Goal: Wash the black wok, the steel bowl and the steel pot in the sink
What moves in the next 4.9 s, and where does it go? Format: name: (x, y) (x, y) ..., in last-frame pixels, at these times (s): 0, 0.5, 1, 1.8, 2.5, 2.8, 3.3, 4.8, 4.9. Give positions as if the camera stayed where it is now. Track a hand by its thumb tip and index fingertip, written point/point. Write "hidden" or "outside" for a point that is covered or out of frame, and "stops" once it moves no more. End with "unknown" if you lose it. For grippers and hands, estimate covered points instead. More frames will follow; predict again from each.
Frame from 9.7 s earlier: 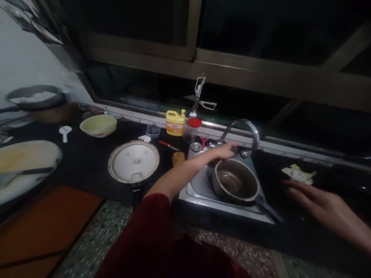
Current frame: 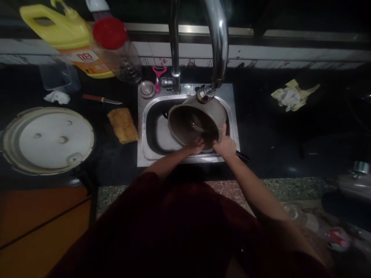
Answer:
steel pot with black handle: (196, 124) (194, 123) (196, 126) (203, 120) stops
steel wool scrubber: hidden hidden hidden (185, 114) (191, 142) (183, 120) (178, 134) (176, 115) (179, 109)
right hand: (215, 139)/(227, 124) (213, 136)/(218, 134) (213, 109)/(217, 104) (221, 112)/(225, 96) (219, 108)/(225, 95) (219, 108)/(225, 96) (221, 111)/(224, 99) (220, 112)/(222, 108) (220, 111)/(222, 107)

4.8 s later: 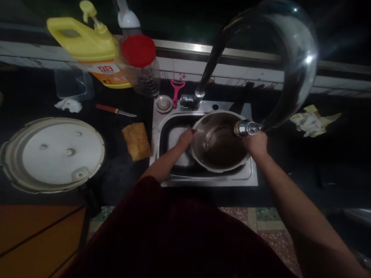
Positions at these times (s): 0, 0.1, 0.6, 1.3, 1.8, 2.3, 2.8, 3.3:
steel pot with black handle: (220, 141) (221, 138) (219, 142) (222, 146) (226, 148) (225, 150) (223, 147) (222, 145)
steel wool scrubber: (191, 130) (195, 124) (191, 128) (197, 146) (194, 156) (193, 151) (195, 155) (199, 156)
left hand: (199, 133)/(190, 129) (200, 126)/(192, 124) (197, 131)/(188, 126) (200, 152)/(196, 141) (187, 156)/(186, 150) (189, 152)/(193, 154) (187, 151)/(188, 149) (211, 159)/(205, 151)
right hand: (243, 135)/(244, 130) (243, 134)/(244, 130) (246, 138)/(247, 129) (241, 158)/(250, 146) (199, 155)/(195, 153) (193, 150)/(193, 150) (196, 153)/(199, 153) (197, 162)/(200, 159)

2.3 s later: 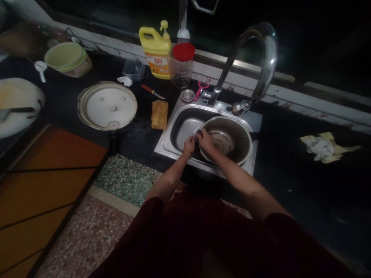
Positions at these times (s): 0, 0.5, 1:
left hand: (195, 137)/(197, 140) (193, 136)/(195, 135) (211, 147)/(208, 140)
right hand: (198, 134)/(198, 134) (200, 136)/(203, 137) (198, 144)/(202, 143)

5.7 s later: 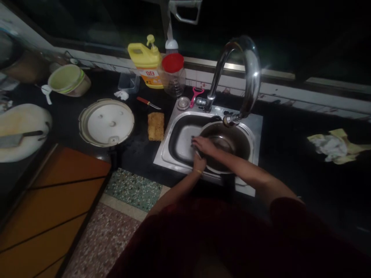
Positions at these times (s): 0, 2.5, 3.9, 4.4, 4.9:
steel wool scrubber: (194, 141) (199, 127) (194, 142) (197, 130) (194, 136)
right hand: (194, 144)/(192, 141) (197, 126)/(197, 125) (193, 138)/(193, 138) (195, 132)/(195, 131) (194, 140)/(191, 136)

